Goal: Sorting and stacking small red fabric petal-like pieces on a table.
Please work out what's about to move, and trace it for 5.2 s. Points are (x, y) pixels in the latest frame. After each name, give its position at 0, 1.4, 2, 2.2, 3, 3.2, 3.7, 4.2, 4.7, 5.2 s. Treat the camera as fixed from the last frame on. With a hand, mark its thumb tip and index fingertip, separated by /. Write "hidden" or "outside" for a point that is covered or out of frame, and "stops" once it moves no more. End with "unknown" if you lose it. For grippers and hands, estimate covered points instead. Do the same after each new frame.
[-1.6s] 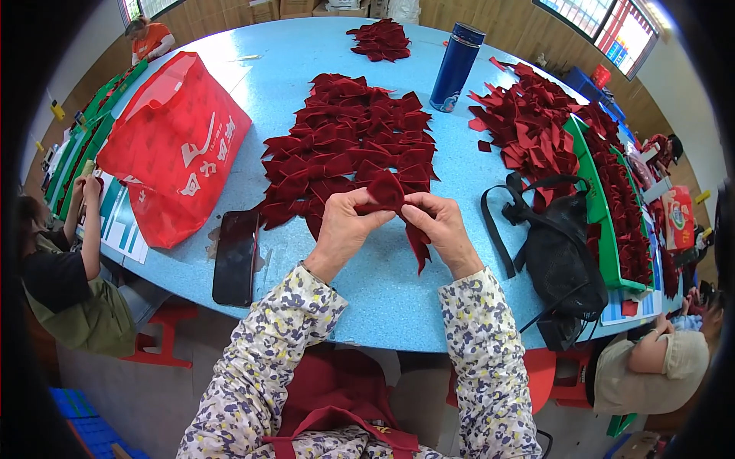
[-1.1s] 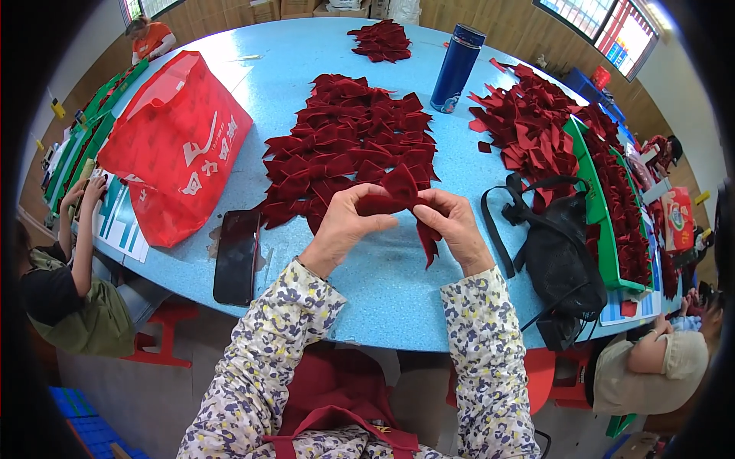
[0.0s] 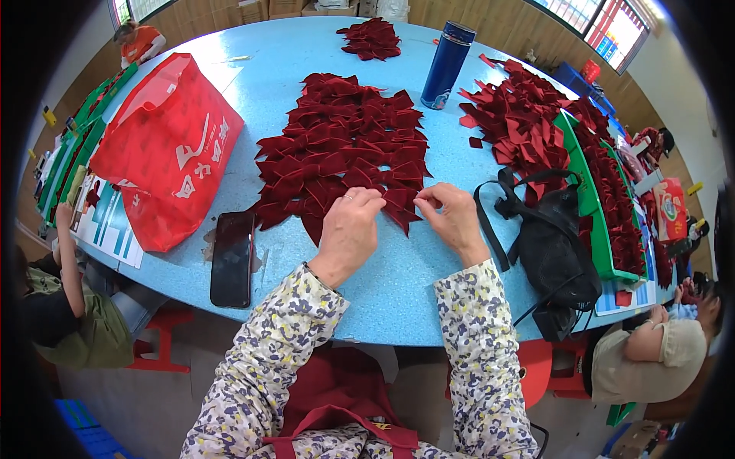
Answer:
dark red fabric bow: (388, 202) (394, 205) (391, 207) (387, 208) (390, 213) (391, 217) (388, 195) stops
left hand: (368, 213)/(381, 202) (393, 213)/(389, 202) (389, 214)/(386, 207) (390, 214)/(387, 211) (388, 220)/(387, 216) (388, 228)/(385, 217) (368, 202)/(375, 186) (376, 227)/(388, 202) (381, 224)/(391, 204) (379, 225)/(389, 208)
right hand: (419, 202)/(422, 199) (404, 210)/(408, 201) (403, 214)/(399, 203) (414, 206)/(409, 198) (399, 214)/(400, 211) (396, 214)/(396, 211) (444, 180)/(446, 174) (433, 205)/(421, 199) (433, 196)/(431, 192) (414, 212)/(411, 212)

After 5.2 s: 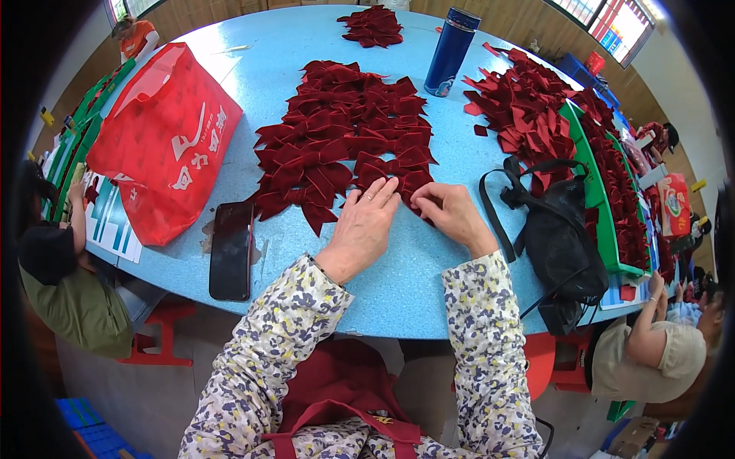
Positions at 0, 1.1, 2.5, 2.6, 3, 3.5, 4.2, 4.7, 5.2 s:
dark red fabric bow: (396, 184) (392, 184) (404, 191) (404, 192) (404, 196) (402, 199) (401, 187) stops
left hand: (383, 215)/(393, 198) (434, 287)/(435, 278) (399, 198)/(397, 185) (398, 200)/(396, 188) (399, 204)/(395, 194) (397, 201)/(396, 195) (373, 164)/(385, 169) (389, 192)/(390, 176) (381, 177)/(379, 164)
right hand: (418, 202)/(415, 202) (404, 195)/(401, 176) (413, 203)/(415, 182) (413, 204)/(414, 183) (413, 209)/(413, 190) (411, 208)/(412, 191) (407, 196)/(410, 184) (410, 192)/(412, 182) (411, 187)/(406, 181)

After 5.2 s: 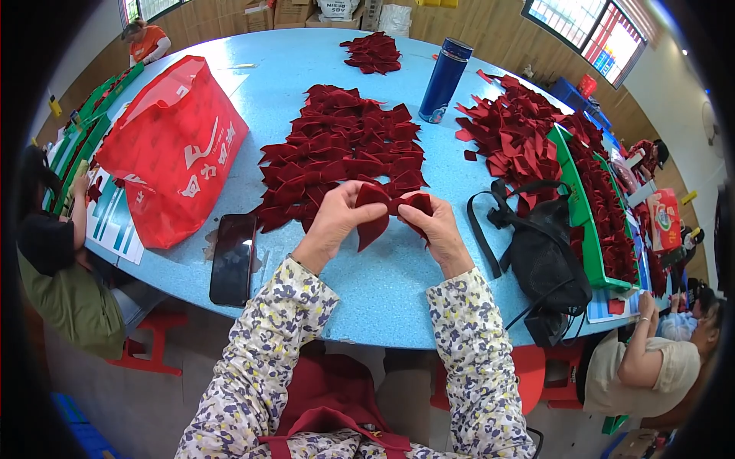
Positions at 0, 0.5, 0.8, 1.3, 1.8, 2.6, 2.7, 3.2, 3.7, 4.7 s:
dark red fabric bow: (392, 207) (381, 196) (386, 197) (377, 197) (380, 200) (379, 206) (378, 206) (380, 206) (389, 202) (390, 211)
left hand: (376, 197)/(375, 184) (367, 194)/(371, 190) (377, 203)/(375, 189) (368, 195)/(371, 194) (373, 198)/(374, 195) (371, 196)/(375, 196) (370, 196)/(374, 196) (376, 198)/(377, 197) (381, 200)/(382, 193) (374, 197)/(384, 199)
right hand: (403, 206)/(399, 201) (424, 193)/(416, 188) (416, 205)/(414, 185) (428, 190)/(413, 194) (396, 206)/(394, 197) (390, 209)/(393, 196) (385, 212)/(389, 196) (385, 213)/(387, 202) (406, 201)/(403, 192) (409, 200)/(405, 210)

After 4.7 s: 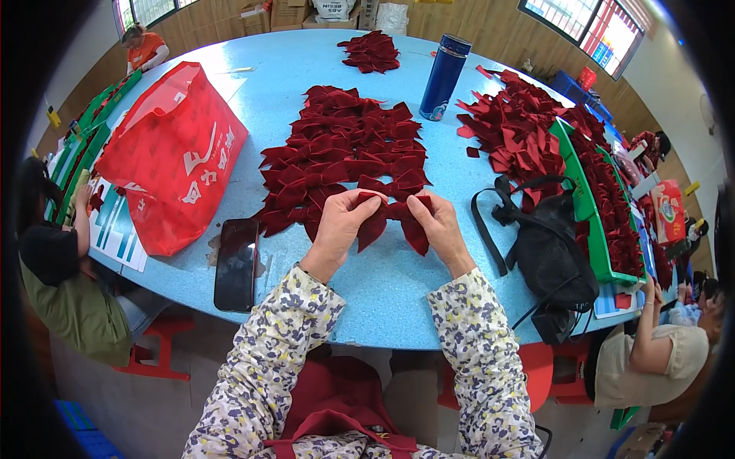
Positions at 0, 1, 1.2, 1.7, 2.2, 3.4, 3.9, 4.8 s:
left hand: (376, 197)/(386, 199) (375, 192)/(381, 199) (372, 193)/(379, 200) (368, 192)/(375, 199) (366, 192)/(373, 199) (385, 204)/(383, 197) (389, 207)/(384, 195) (393, 215)/(387, 198)

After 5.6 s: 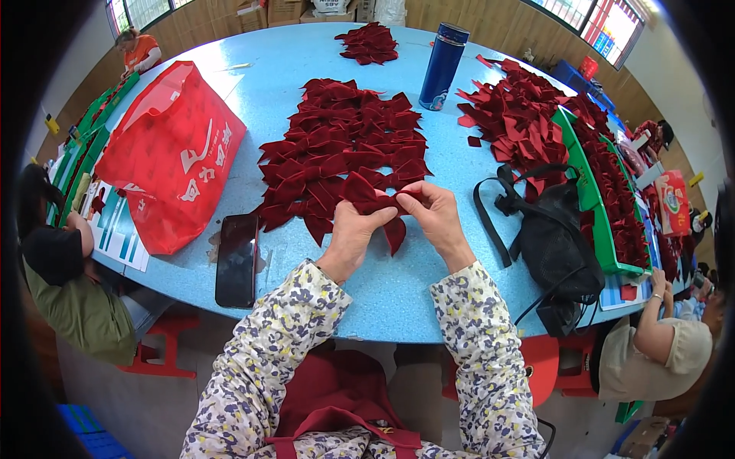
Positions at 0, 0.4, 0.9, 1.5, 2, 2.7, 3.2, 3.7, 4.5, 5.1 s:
left hand: (394, 207)/(389, 194) (392, 205)/(390, 192) (386, 197)/(383, 187) (379, 192)/(381, 185) (402, 213)/(405, 209) (373, 184)/(371, 177) (383, 201)/(383, 196) (384, 198)/(384, 189) (391, 206)/(392, 192) (394, 207)/(395, 193)
right hand: (401, 192)/(399, 193) (404, 188)/(404, 190) (416, 184)/(413, 181) (415, 190)/(412, 187) (405, 199)/(403, 197) (412, 197)/(408, 188) (432, 178)/(430, 175) (398, 204)/(399, 199) stops

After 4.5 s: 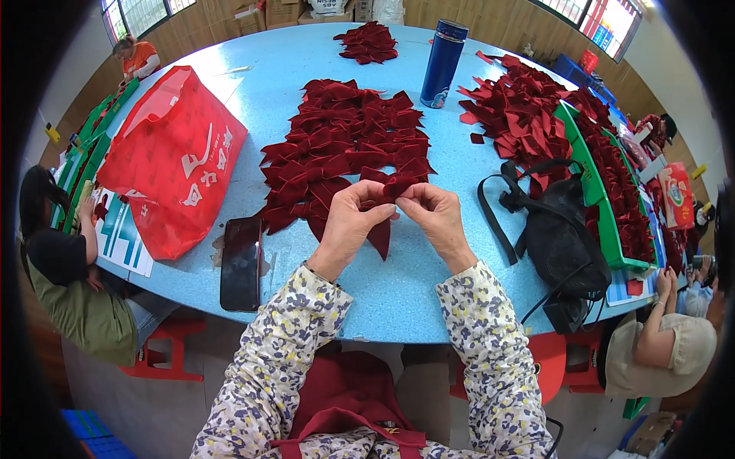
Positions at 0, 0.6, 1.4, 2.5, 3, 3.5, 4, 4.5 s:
left hand: (393, 207)/(394, 193) (396, 208)/(397, 194) (387, 194)/(388, 194) (386, 197)/(389, 197) (390, 212)/(388, 203) (391, 212)/(386, 204) (389, 216)/(385, 209) (365, 191)/(358, 176)
right hand: (399, 202)/(399, 198) (401, 203)/(401, 201) (396, 203)/(399, 209) (407, 187)/(405, 182) (393, 205)/(397, 200) (393, 205)/(397, 200) (396, 205)/(398, 198) (446, 172)/(451, 171)

